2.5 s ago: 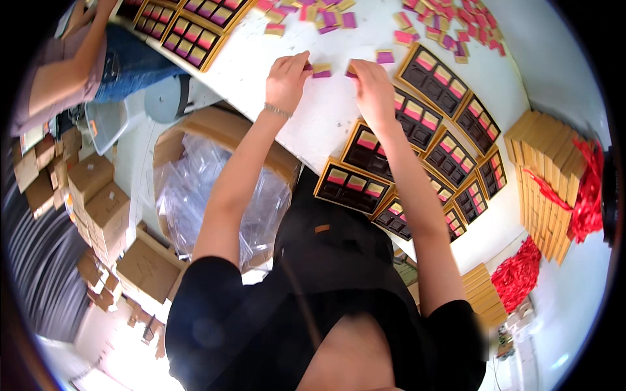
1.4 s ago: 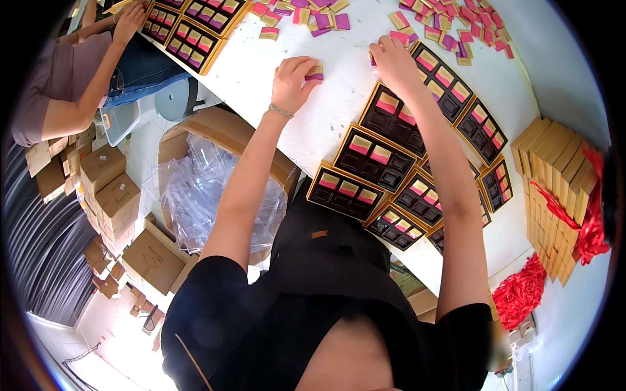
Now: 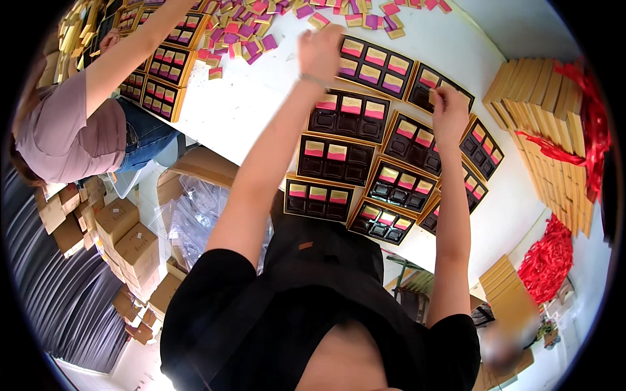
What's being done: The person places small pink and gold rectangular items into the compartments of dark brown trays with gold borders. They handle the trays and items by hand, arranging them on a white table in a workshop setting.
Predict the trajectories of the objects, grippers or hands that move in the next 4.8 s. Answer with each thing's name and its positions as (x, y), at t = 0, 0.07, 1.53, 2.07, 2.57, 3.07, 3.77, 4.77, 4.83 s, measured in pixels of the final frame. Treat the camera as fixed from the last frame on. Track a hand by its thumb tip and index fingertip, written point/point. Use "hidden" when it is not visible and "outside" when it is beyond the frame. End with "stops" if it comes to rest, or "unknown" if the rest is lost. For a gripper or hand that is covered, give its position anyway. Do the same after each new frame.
purple and gold packet: hidden hidden (341, 28) (439, 108) stops
purple and gold packet: hidden hidden (425, 51) (460, 122) (468, 120) (461, 121) hidden (454, 120) (454, 120)
left hand: (351, 56)/(359, 45) (335, 40)/(339, 30) (348, 34)/(343, 15) (424, 118)/(438, 109) (433, 121)/(446, 110) (416, 43)/(420, 33) (318, 121)/(325, 109) (337, 144)/(339, 104) (337, 145)/(339, 104)
right hand: (432, 95)/(432, 90) (438, 94)/(440, 92) (421, 46)/(420, 40) (463, 127)/(463, 119) (470, 124)/(473, 110) (461, 116)/(460, 109) (435, 117)/(450, 97) (363, 143)/(345, 131) (365, 146)/(347, 133)

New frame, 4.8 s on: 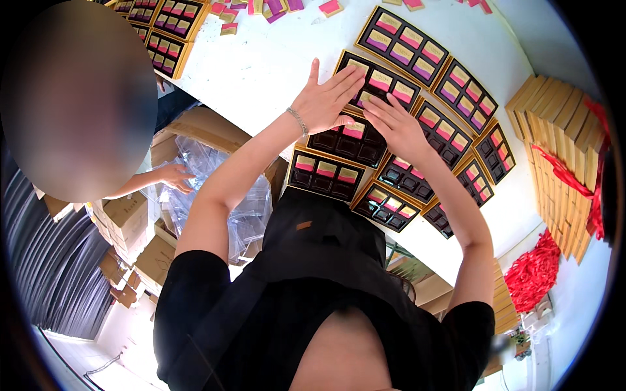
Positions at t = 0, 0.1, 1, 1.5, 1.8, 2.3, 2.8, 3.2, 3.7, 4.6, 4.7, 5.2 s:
purple and gold packet: hidden hidden hidden hidden hidden (299, 48) (308, 62) (413, 105) (397, 105) stops
purple and gold packet: hidden hidden hidden hidden (279, 52) (278, 69) (268, 79) (326, 139) stops
purple and gold packet: hidden hidden hidden hidden (251, 53) (245, 55) (245, 55) (245, 55) (245, 55) (247, 48) (247, 47) (353, 145)
left hand: (354, 120)/(363, 78) (353, 121)/(362, 78) (357, 122)/(365, 78) (289, 23)/(290, 5) (274, 50)/(273, 43) (287, 77)/(280, 62) (278, 82)/(268, 73) (326, 143)/(332, 129) (333, 165)/(337, 134) (273, 66)/(254, 46) (264, 57)/(256, 40) (355, 147)/(352, 136)
right hand: (382, 123)/(365, 107) (383, 126)/(367, 109) (360, 119)/(376, 78) (357, 106)/(364, 66) (306, 13)/outside (297, 28)/(284, 27) (306, 83)/(290, 56) (414, 99)/(419, 101) (402, 118)/(405, 111) (359, 114)/(375, 86) (358, 114)/(375, 85) (354, 154)/(358, 139)

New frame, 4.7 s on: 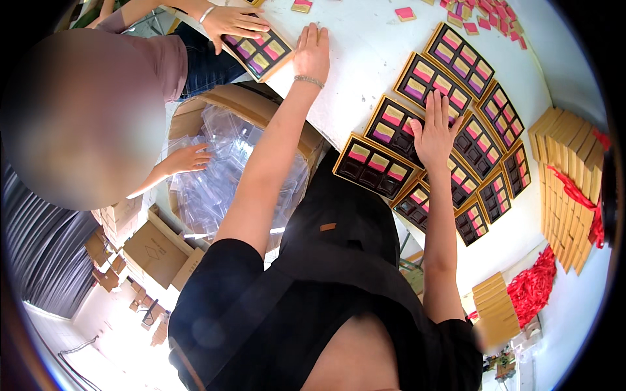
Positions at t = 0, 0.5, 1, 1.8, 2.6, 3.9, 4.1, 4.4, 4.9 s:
purple and gold packet: (315, 27) (409, 141) (407, 141) stops
pink and gold packet: hidden hidden hidden (360, 51) (438, 119) hidden hidden hidden (430, 137)
purple and gold packet: hidden hidden hidden hidden (353, 37) hidden hidden hidden (420, 153)
left hand: (326, 42)/(324, 24) (408, 144)/(405, 134) (371, 82)/(366, 55) (342, 27)/(337, 13) (354, 34)/(354, 26) (405, 181)/(416, 153) (406, 183)/(417, 152) (406, 186)/(422, 155) (357, 1)/outside
right hand: (412, 115)/(432, 92) (404, 151)/(410, 138) (380, 154)/(403, 129) (375, 31)/(381, 17) (430, 122)/(441, 109) (411, 150)/(426, 127) (403, 154)/(423, 128) (412, 154)/(429, 130) outside

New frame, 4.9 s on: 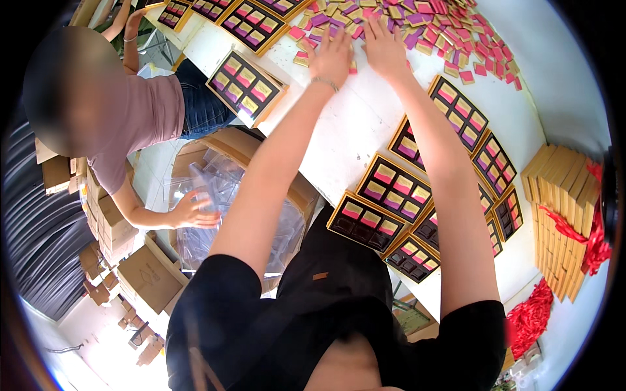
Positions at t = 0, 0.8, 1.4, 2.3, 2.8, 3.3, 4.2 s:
purple and gold packet: hidden (366, 91) (370, 106) (341, 220) hidden hidden hidden
purple and gold packet: hidden (384, 88) (427, 121) (376, 235) (364, 219) (367, 228) hidden
left hand: (351, 54)/(347, 33) (366, 102)/(367, 80) (364, 107)/(361, 94) (345, 216)/(360, 210) (335, 226)/(353, 217) (360, 241)/(359, 221) (342, 221)/(360, 211)
right hand: (370, 42)/(366, 21) (387, 90)/(386, 75) (431, 123)/(432, 108) (374, 236)/(379, 234) (365, 222)/(367, 219) (367, 238)/(363, 236) (362, 241)/(366, 225)

